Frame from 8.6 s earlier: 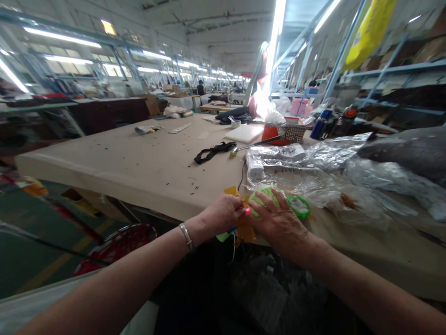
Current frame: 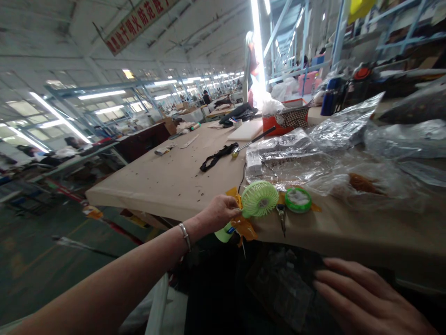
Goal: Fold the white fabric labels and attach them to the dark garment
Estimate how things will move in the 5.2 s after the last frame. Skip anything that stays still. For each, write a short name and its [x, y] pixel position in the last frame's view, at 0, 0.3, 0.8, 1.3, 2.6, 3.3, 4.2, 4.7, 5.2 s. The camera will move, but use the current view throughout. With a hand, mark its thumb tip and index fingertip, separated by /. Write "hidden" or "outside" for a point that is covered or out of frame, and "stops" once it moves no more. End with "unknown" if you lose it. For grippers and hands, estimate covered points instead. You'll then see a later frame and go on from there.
thin white charging cable: [242, 246] [235, 246] [233, 244] [232, 245] [230, 245] [229, 243] [234, 239] stops
right hand: [320, 292]/[298, 279] [245, 240]/[235, 224] [240, 234]/[233, 215] [243, 233]/[236, 215] [244, 236]/[235, 218] [240, 237]/[232, 223] [248, 204]/[242, 194] stops

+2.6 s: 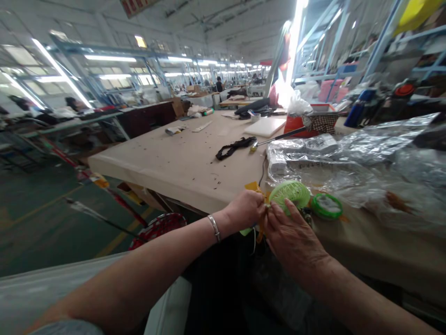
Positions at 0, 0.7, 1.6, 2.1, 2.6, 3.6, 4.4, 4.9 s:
small green handheld fan: [282, 199] [281, 198] [276, 203] [274, 203] stops
thin white charging cable: [254, 238] [254, 238] [256, 234] [255, 233] [254, 233] [257, 207] [259, 208] [258, 191]
left hand: [265, 206]/[258, 214] [263, 206]/[257, 211] [266, 207]/[262, 212] [267, 207]/[264, 212] [266, 207]/[262, 213] [266, 208]/[262, 211] [265, 206]/[263, 212] [265, 192]/[263, 195]
right hand: [269, 231]/[261, 212] [267, 232]/[259, 216] [277, 201]/[270, 189] stops

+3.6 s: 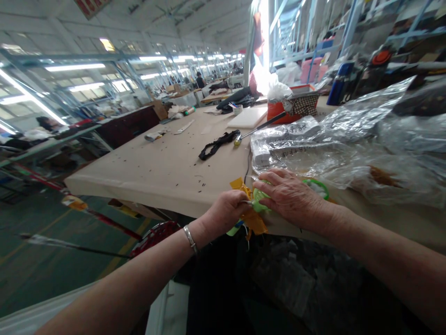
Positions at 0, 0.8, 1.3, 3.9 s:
small green handheld fan: [260, 199] [260, 200] [259, 201] [258, 188]
thin white charging cable: [246, 205] [248, 205] [244, 188] [256, 234]
left hand: [251, 206]/[247, 210] [249, 205]/[247, 211] [245, 190]/[244, 194] unknown
right hand: [260, 198]/[255, 188] [262, 198]/[255, 188] [262, 198]/[255, 188] outside

